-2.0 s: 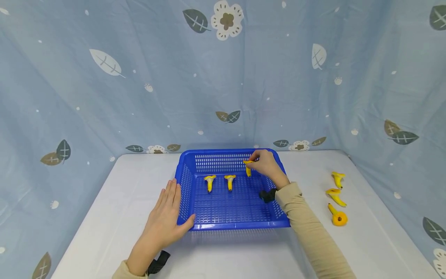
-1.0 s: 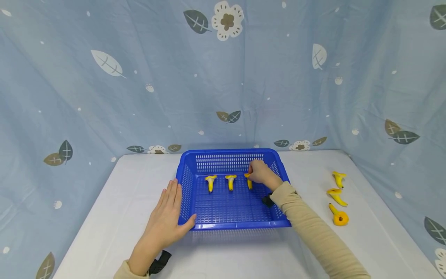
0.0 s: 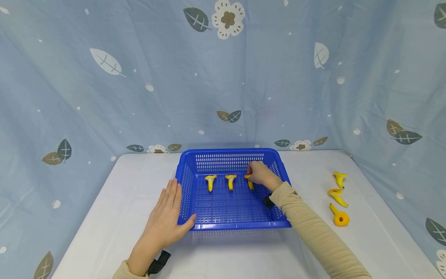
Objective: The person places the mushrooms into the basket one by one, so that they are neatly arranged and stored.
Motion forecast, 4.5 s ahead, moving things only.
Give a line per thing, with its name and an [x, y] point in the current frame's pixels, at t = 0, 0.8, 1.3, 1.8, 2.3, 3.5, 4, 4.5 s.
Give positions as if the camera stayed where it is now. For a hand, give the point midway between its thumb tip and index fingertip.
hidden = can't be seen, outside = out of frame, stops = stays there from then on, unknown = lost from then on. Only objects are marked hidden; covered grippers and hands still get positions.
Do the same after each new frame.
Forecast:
right hand: [249, 179] [244, 174] [252, 165] [275, 162] [307, 156] [338, 185] [336, 193] [338, 194]

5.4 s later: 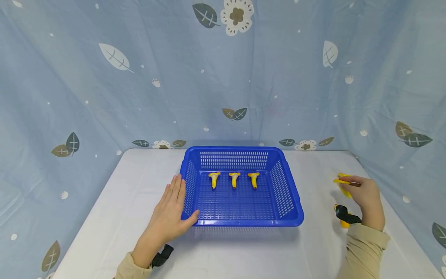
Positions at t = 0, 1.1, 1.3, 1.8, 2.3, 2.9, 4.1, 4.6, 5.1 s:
yellow chanterelle mushroom: [343, 188] [326, 174] [323, 173] [311, 167] [297, 160] [274, 156] [224, 163] [214, 176] [212, 191]
right hand: [344, 183] [329, 167] [326, 165] [313, 159] [297, 153] [275, 150] [220, 159] [213, 174] [211, 190]

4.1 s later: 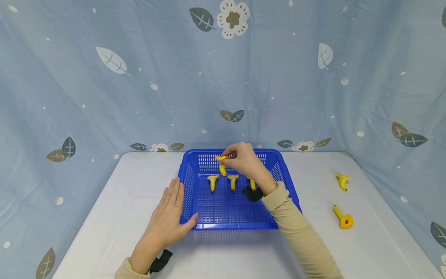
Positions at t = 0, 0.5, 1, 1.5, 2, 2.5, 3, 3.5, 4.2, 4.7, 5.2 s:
yellow chanterelle mushroom: [222, 165] [212, 178] [211, 194] [211, 200] stops
right hand: [218, 162] [211, 177] [209, 192] [209, 200] [208, 201] [208, 199] [209, 188] [213, 178] [245, 164] [290, 163] [332, 182]

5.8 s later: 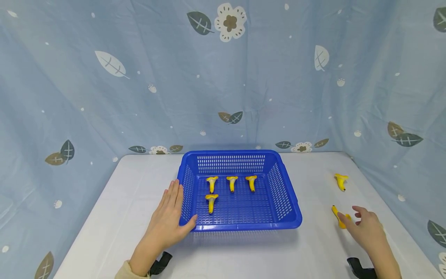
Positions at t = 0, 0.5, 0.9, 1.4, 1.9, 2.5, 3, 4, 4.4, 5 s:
yellow chanterelle mushroom: [340, 217] [341, 216] [340, 214] [339, 210] [333, 206] [326, 198] [319, 189] [289, 169] [268, 164] [237, 170]
right hand: [349, 213] [346, 222] [347, 221] [345, 212] [338, 205] [330, 193] [321, 182] [290, 162] [267, 158] [235, 167]

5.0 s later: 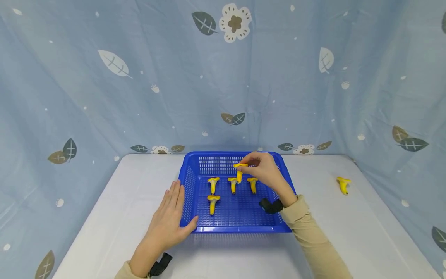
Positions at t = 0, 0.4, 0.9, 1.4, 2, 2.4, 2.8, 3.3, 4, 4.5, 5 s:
yellow chanterelle mushroom: [240, 172] [235, 181] [233, 194] [234, 202] stops
right hand: [237, 169] [234, 178] [232, 191] [234, 199] [233, 202] [233, 202] [233, 202] [233, 203] [236, 190] [243, 176] [253, 166]

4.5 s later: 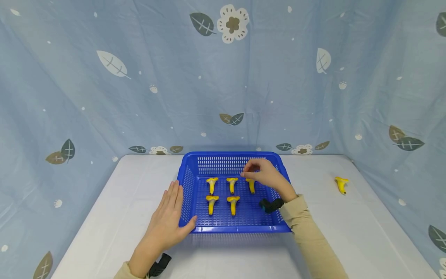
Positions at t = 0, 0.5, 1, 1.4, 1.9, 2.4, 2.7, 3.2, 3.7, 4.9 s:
right hand: [242, 176] [252, 166] [269, 164] [288, 165] [330, 159] [353, 161] [352, 168] [342, 175] [338, 180] [338, 182]

